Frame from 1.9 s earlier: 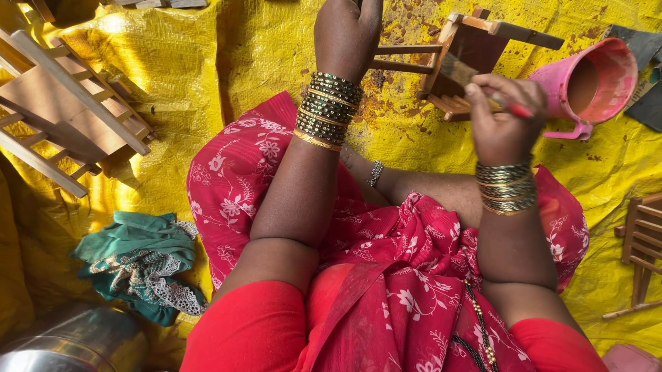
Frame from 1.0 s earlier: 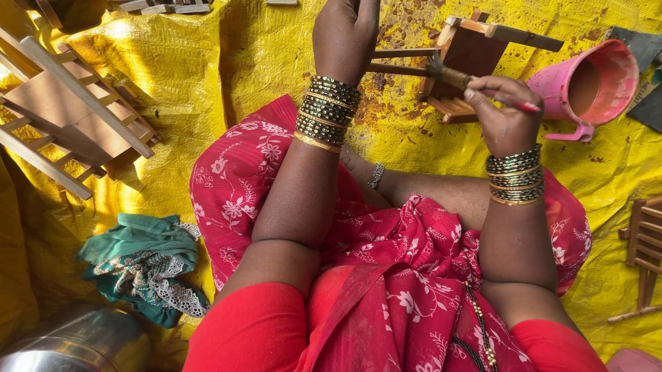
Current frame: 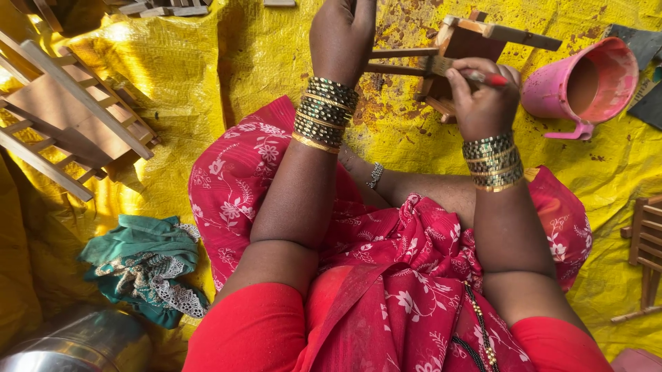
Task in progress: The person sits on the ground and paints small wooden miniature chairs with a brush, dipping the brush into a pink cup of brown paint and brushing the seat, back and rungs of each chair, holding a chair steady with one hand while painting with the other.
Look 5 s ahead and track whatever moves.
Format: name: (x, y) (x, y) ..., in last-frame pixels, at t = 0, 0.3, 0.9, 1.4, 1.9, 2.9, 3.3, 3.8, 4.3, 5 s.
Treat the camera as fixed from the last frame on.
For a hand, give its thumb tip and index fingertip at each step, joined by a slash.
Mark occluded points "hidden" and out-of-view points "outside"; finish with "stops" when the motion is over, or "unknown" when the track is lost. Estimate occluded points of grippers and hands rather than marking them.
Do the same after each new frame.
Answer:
red-handled paintbrush: (465, 72) (478, 84) (496, 72) (485, 74) (491, 66) (480, 54) (494, 48) (469, 69) (467, 66) (475, 67)
partly painted miniature wooden chair with long poles: (462, 62) (463, 63) (460, 68) (458, 71) (456, 73) (450, 73) (453, 74) (450, 79) stops
left hand: outside/(364, 30) outside/(364, 29) outside/(368, 24) outside/(373, 24) outside/(375, 27) outside/(392, 4) outside outside stops
right hand: (452, 74)/(459, 70) (465, 82)/(470, 82) (479, 72)/(489, 70) (476, 71)/(480, 68) (478, 67)/(485, 61) (473, 53)/(481, 48) (485, 44)/(492, 41) (471, 75)/(461, 71) (472, 81)/(459, 75) (471, 79)/(467, 71)

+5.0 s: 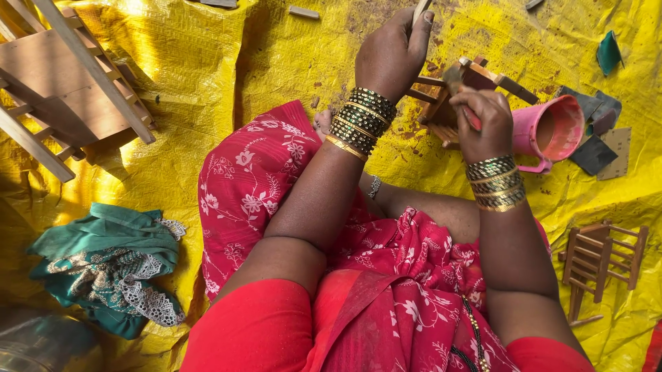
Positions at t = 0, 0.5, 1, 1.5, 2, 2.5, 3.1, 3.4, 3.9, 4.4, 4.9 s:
red-handled paintbrush: (463, 96) (467, 100) (466, 97) (477, 119) (481, 135) (469, 134) (478, 137) (471, 136) (469, 136) (467, 138) (485, 143)
partly painted miniature wooden chair with long poles: (445, 104) (448, 105) (449, 104) (459, 99) (455, 101) (446, 106) (444, 109) stops
left hand: (428, 17)/(424, 26) (429, 16)/(424, 25) (428, 16)/(424, 24) (417, 20)/(409, 39) (379, 29)/(374, 52) (357, 19)/(356, 38) (352, 21)/(351, 22) stops
right hand: (459, 106)/(456, 99) (462, 103)/(463, 95) (463, 100)/(462, 93) (467, 121)/(471, 114) (469, 136)/(474, 131) (462, 138)/(463, 131) (466, 141)/(466, 136) (462, 139)/(462, 134) (456, 139)/(456, 134) (462, 141)/(463, 137) (475, 144)/(476, 141)

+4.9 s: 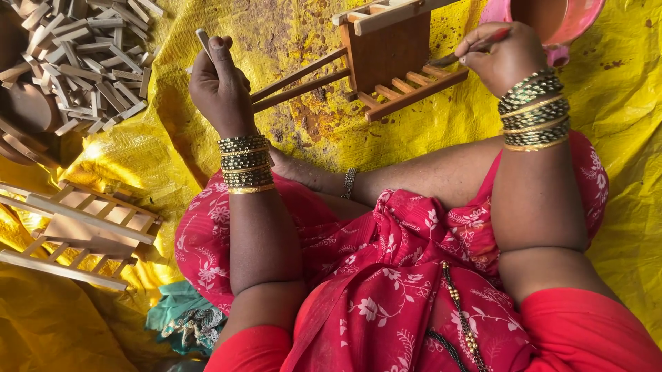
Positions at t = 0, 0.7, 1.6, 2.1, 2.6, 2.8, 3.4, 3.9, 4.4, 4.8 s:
red-handled paintbrush: (471, 49) (449, 45) (535, 10) (464, 37) (465, 37) (484, 23) (522, 9) outside (386, 59) (491, 10)
partly painted miniature wooden chair with long poles: (384, 54) (384, 52) (374, 38) (362, 30) (361, 28) (364, 26) (378, 42) stops
left hand: (214, 41)/(231, 42) (215, 41)/(232, 41) (215, 65)/(218, 53) (222, 74)/(222, 65) (223, 76)/(224, 67) (223, 75)/(224, 65) (199, 30)/(226, 34) stops
right hand: (458, 57)/(457, 54) (439, 53)/(440, 52) (514, 7)/(523, 6) (450, 43)/(456, 37) (460, 40)/(464, 36) (466, 29)/(470, 27) (510, 7)/(513, 2) outside (391, 72)/(396, 70) (469, 8)/(474, 6)

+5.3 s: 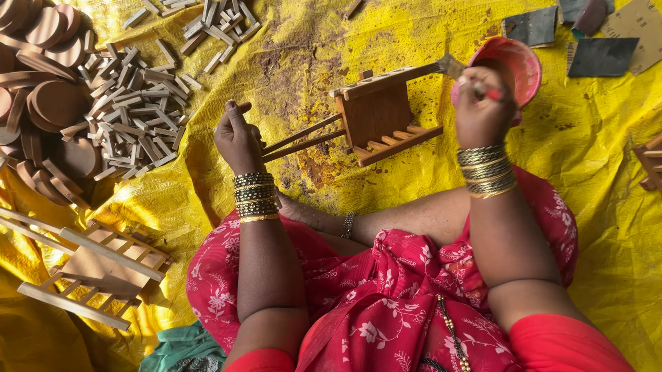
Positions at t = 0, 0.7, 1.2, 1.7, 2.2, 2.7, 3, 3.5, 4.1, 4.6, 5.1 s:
red-handled paintbrush: (471, 81) (385, 126) (360, 139) (368, 133) (370, 132) (368, 127) (423, 112) (423, 101) (376, 127) (365, 132) (384, 134)
right hand: (454, 78)/(456, 77) (394, 136)/(389, 122) (375, 152)/(364, 137) (382, 146)/(374, 134) (380, 148)/(374, 134) (387, 142)/(377, 130) (413, 107)/(408, 96) (415, 108)/(413, 99) (384, 138)/(378, 128) (375, 149)/(367, 138) (383, 143)/(384, 135)

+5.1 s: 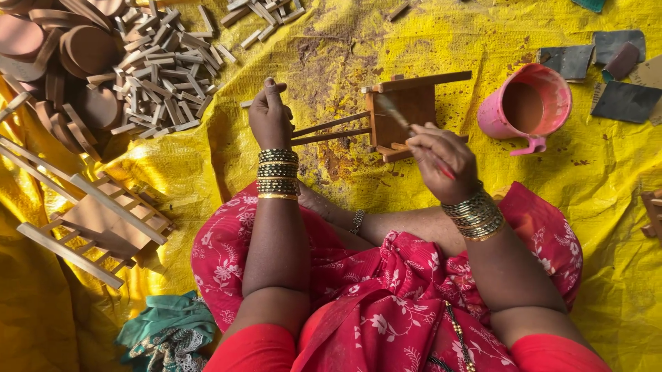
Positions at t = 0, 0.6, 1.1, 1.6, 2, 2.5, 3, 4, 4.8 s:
red-handled paintbrush: (416, 136) (422, 120) (490, 97) (546, 101) (491, 116) (490, 117) (485, 126) (575, 100) (547, 107)
partly painted miniature wooden chair with long poles: (398, 117) (394, 116) (398, 115) (401, 116) (396, 129) (396, 131) (396, 131) (398, 130) (403, 130)
left hand: (270, 81)/(286, 89) (268, 82)/(285, 90) (270, 81)/(286, 86) (275, 81)/(296, 89) (270, 90)/(285, 113) (273, 96)/(286, 115) stops
right hand: (413, 146)/(416, 138) (421, 127)/(423, 122) (485, 99)/(488, 95) (539, 96)/(544, 92) (492, 113)/(494, 105) (486, 115)/(487, 111) (476, 129)/(476, 126) (563, 101)/(565, 101) (541, 103)/(547, 99)

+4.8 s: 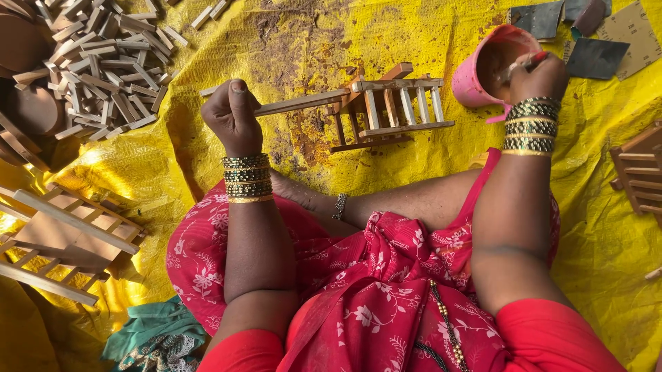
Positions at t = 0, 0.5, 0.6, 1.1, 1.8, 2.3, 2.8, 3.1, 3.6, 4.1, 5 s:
red-handled paintbrush: (519, 68) (527, 61) (526, 70) (564, 69) (622, 89) (578, 97) (594, 112) (643, 88) (511, 65) (489, 61) (374, 96)
partly painted miniature wooden chair with long poles: (376, 106) (375, 106) (376, 106) (375, 103) (376, 103) (376, 102) (376, 103) (376, 103) (370, 102) (367, 91) (334, 92)
left hand: (234, 82)/(252, 103) (237, 79)/(254, 101) (238, 79)/(255, 100) (248, 69)/(265, 97) (248, 65)/(267, 93) (248, 65)/(268, 90) (246, 67)/(265, 92) (247, 66)/(266, 92) (239, 68)/(258, 94) (213, 66)/(239, 88) (191, 82)/(201, 70)
right hand: (513, 65)/(520, 60) (518, 53)/(527, 48) (522, 63)/(526, 62) (579, 56)/(587, 53) (633, 72)/(646, 69) (581, 110)/(588, 99) (596, 130)/(601, 124) (638, 96)/(653, 89) (535, 60)/(546, 45) (508, 58)/(521, 52) (374, 98)/(375, 99)

